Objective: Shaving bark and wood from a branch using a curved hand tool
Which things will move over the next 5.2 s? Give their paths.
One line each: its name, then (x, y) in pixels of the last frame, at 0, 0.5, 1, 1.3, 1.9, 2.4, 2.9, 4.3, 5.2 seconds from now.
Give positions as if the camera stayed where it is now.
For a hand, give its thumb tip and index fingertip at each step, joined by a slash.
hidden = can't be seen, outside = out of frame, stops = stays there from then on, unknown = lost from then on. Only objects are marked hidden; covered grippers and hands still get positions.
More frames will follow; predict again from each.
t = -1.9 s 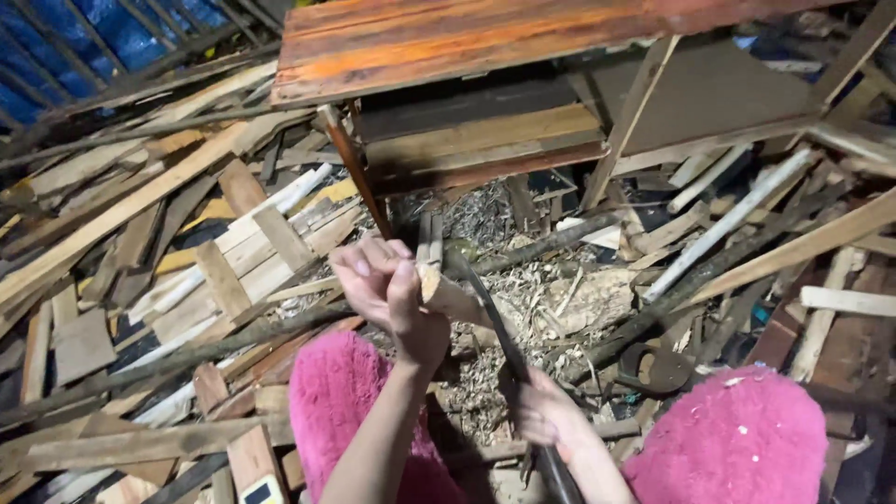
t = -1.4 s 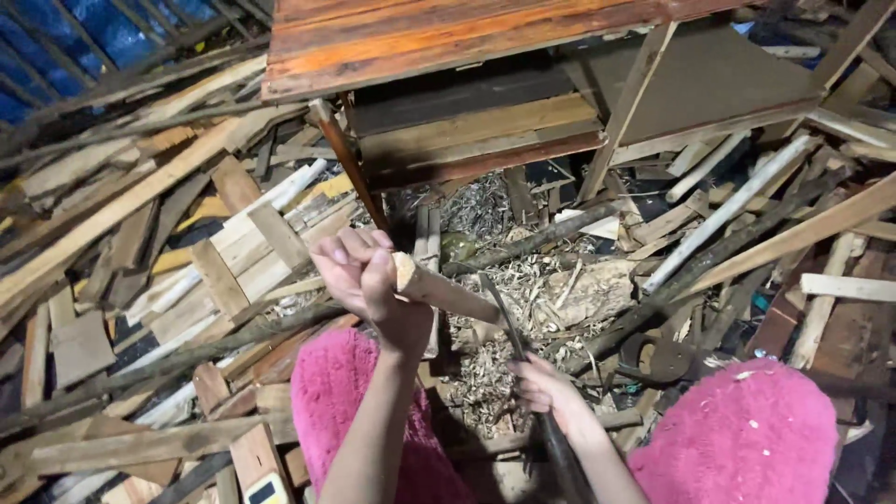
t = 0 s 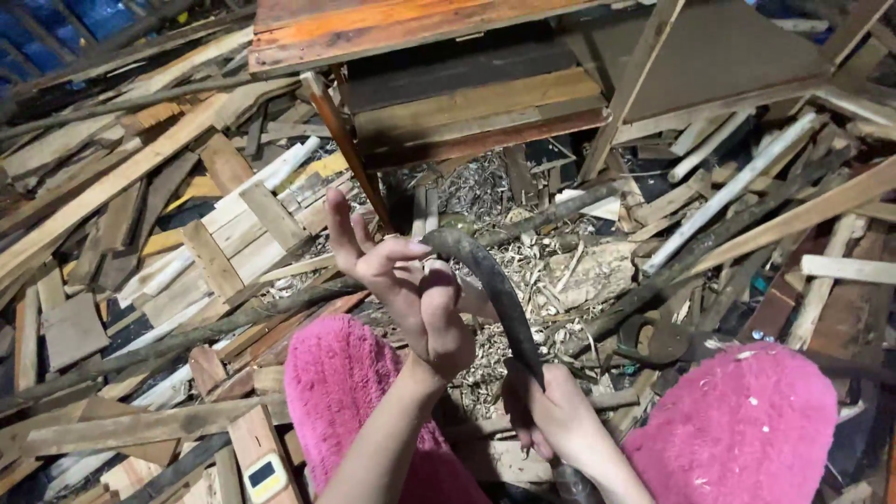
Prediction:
pale peeled wooden branch: (470, 297) (470, 295) (479, 304) (485, 298) (484, 300) (469, 300) (473, 298) (398, 289) (564, 243)
dark curved billhook with long handle: (529, 367) (534, 368) (545, 386) (547, 378) (549, 381) (531, 368) (534, 374) (549, 397) (544, 408)
left hand: (448, 284)/(426, 248) (443, 277)/(405, 257) (459, 286)/(410, 264) (466, 288)/(415, 257) (465, 291)/(409, 269) (443, 285)/(391, 274) (449, 285)/(400, 270) (262, 195)/(311, 205) (534, 290)/(537, 269)
right hand: (520, 372)/(514, 412) (517, 378)/(518, 410) (523, 399)/(521, 430) (530, 406)/(528, 438) (529, 390)/(528, 428) (519, 385)/(515, 406) (515, 366)/(513, 391) (543, 328)/(549, 349) (538, 352)/(565, 339)

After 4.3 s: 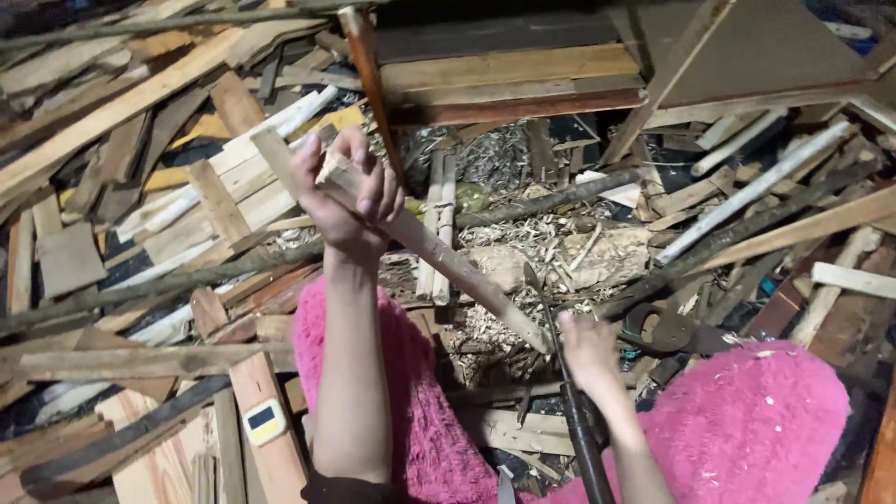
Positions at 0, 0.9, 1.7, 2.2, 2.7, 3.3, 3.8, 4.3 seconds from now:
pale peeled wooden branch: (434, 253) (601, 227) (612, 224) (607, 233) (639, 306) (633, 328) (589, 251) (489, 176)
dark curved billhook with long handle: (567, 378) (578, 389) (578, 389) (578, 389) (578, 389) (578, 389) (578, 389) (547, 391)
left hand: (307, 137)/(356, 154) (574, 271)/(580, 249) (583, 271)/(584, 251) (594, 253)/(586, 252) (593, 334)/(609, 328) (616, 382)/(659, 340) (581, 259)/(587, 232) (535, 100)/(500, 27)
right hand: (561, 310)/(562, 332) (559, 333)/(588, 323) (557, 337)/(575, 329) (570, 331)/(572, 321) (669, 287)/(622, 286) (656, 308)/(644, 271) (571, 314)/(559, 314) (531, 385)/(524, 378)

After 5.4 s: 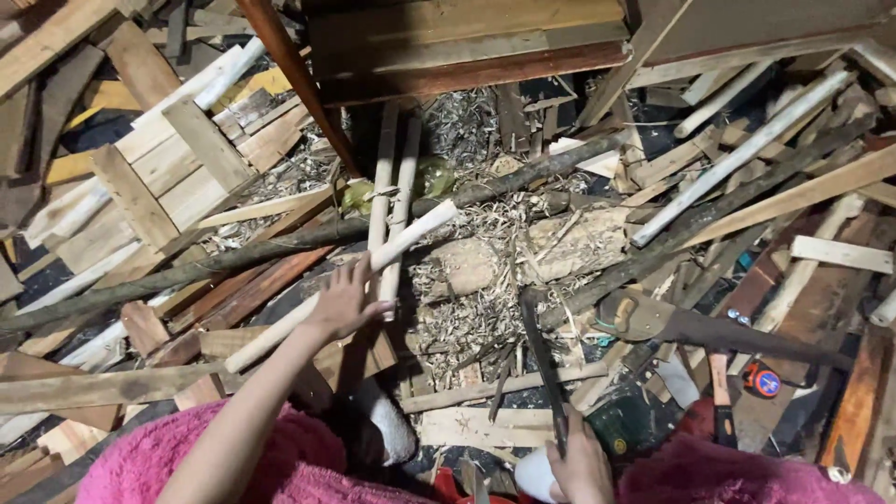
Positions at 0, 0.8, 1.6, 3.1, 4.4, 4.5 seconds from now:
pale peeled wooden branch: (344, 284) (352, 303) (351, 310) (362, 298) (344, 311) (346, 307)
dark curved billhook with long handle: (556, 406) (543, 352) (544, 313) (544, 344) (525, 355) (532, 351)
left hand: (395, 297)/(372, 249) (388, 300)/(400, 269) (385, 296)/(389, 280) (386, 297)/(391, 272) (383, 301)/(387, 282) (385, 299)/(389, 281)
right hand: (553, 448)/(569, 405) (515, 333)/(523, 316) (510, 302)/(520, 285) (510, 324)/(517, 304) (502, 318)/(504, 310) (502, 310)/(502, 306)

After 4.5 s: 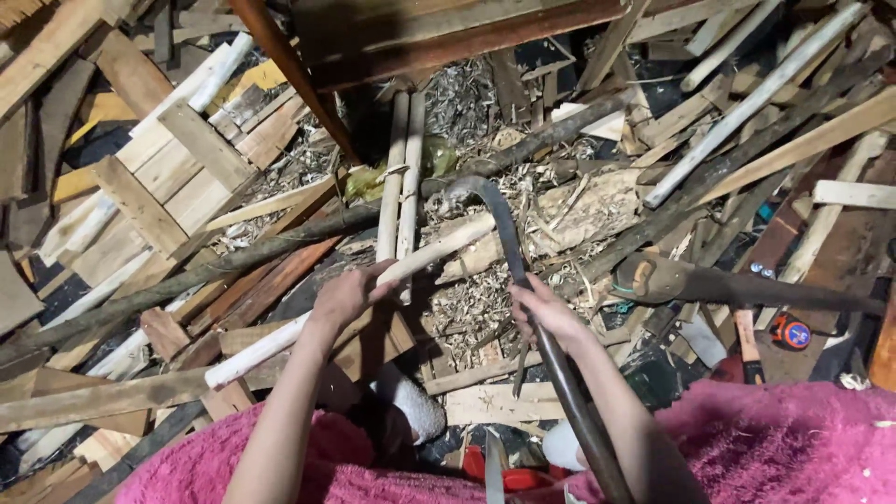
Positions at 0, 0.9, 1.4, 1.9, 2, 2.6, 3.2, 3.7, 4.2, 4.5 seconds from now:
pale peeled wooden branch: (353, 297) (349, 301) (355, 302) (353, 301) (351, 302) (352, 165) (461, 184) (433, 300) (460, 281) (462, 299)
dark curved billhook with long handle: (539, 325) (537, 307) (535, 328) (531, 331) (528, 329) (554, 319) (606, 340) (559, 347) (538, 338) (531, 333)
left hand: (391, 285)/(393, 267) (384, 292)/(388, 272) (388, 293)/(391, 269) (385, 292)/(389, 266) (385, 290)/(386, 268) (319, 131)/(356, 104) (505, 108)/(487, 57) (459, 169)/(468, 30) (403, 165)/(288, 5) (372, 184)/(268, 49)
right hand: (509, 287)/(508, 283) (507, 289)/(518, 269) (514, 294)/(518, 281) (506, 299)/(510, 290) (506, 300)/(507, 293) (531, 289)/(530, 281) (598, 334)/(586, 347) (544, 347)/(540, 296) (534, 357)/(519, 325) (526, 357)/(520, 305)

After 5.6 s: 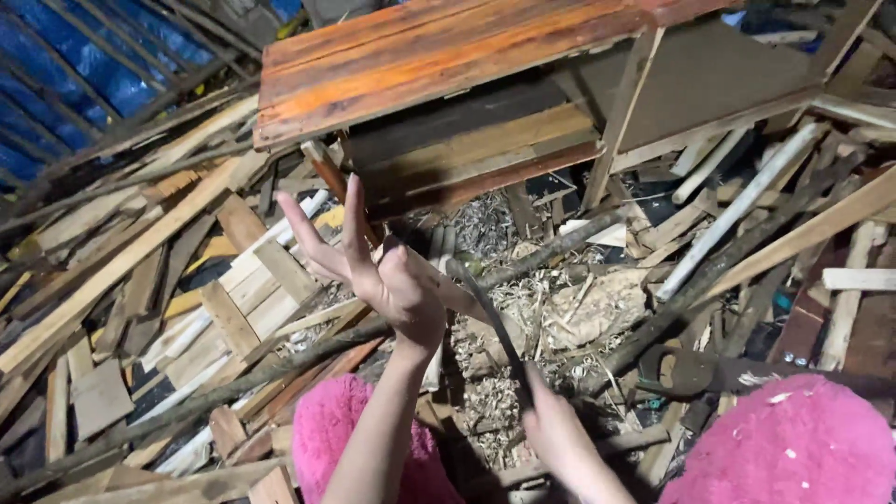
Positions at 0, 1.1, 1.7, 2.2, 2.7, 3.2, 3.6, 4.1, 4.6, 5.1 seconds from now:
pale peeled wooden branch: (448, 291) (450, 300) (436, 274) (447, 293) (440, 286) (443, 287) (447, 288) (448, 290) (453, 294) (451, 301)
dark curved billhook with long handle: (525, 395) (532, 412) (531, 400) (525, 393) (527, 395) (531, 390) (546, 385) (536, 393) (528, 405) (538, 408)
left hand: (403, 245)/(356, 184) (410, 256)/(295, 193) (385, 246)/(294, 202) (394, 249)/(315, 214) (384, 247)/(325, 221) (382, 237)/(340, 218) (394, 246)/(342, 211) (395, 249)/(346, 212) (398, 254)/(345, 224) (406, 263)/(346, 227)
right hand: (524, 416)/(530, 366) (524, 425)/(519, 388) (526, 427)/(517, 400) (520, 416)/(508, 404) (524, 417)/(513, 383) (526, 398)/(511, 361) (547, 401)/(534, 365) (530, 408)/(514, 368) (525, 430)/(509, 380) (532, 436)/(518, 389)

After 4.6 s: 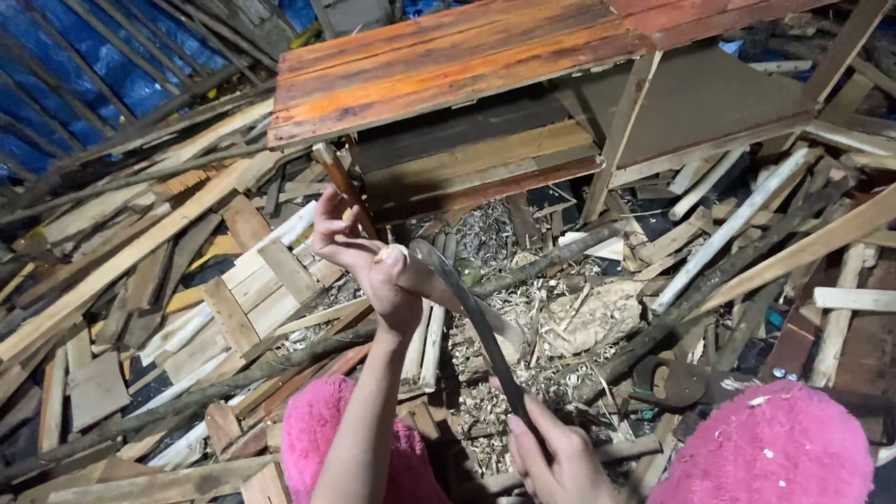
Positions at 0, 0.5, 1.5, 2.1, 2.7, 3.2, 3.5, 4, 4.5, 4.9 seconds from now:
pale peeled wooden branch: (448, 291) (446, 298) (451, 288) (459, 293) (471, 297) (469, 285) (486, 306) (484, 324) (493, 336) (496, 345)
dark curved billhook with long handle: (518, 403) (527, 406) (526, 391) (533, 400) (539, 397) (535, 392) (538, 376) (524, 368) (540, 370) (529, 375)
left hand: (397, 252)/(348, 223) (404, 261)/(349, 225) (415, 257)/(368, 222) (425, 261)/(378, 224) (429, 248)/(385, 232) (427, 251)/(376, 224) (460, 286)/(421, 260) (463, 317)/(426, 277) (469, 325)/(435, 288) (477, 336)/(438, 289)
right hand: (515, 428)/(500, 379) (520, 434)/(509, 388) (521, 414)/(505, 376) (529, 421)/(518, 381) (536, 417)/(524, 386) (531, 420)/(520, 394) (543, 401)/(544, 386) (540, 362)/(518, 339) (544, 364)/(508, 315) (530, 372)/(506, 331)

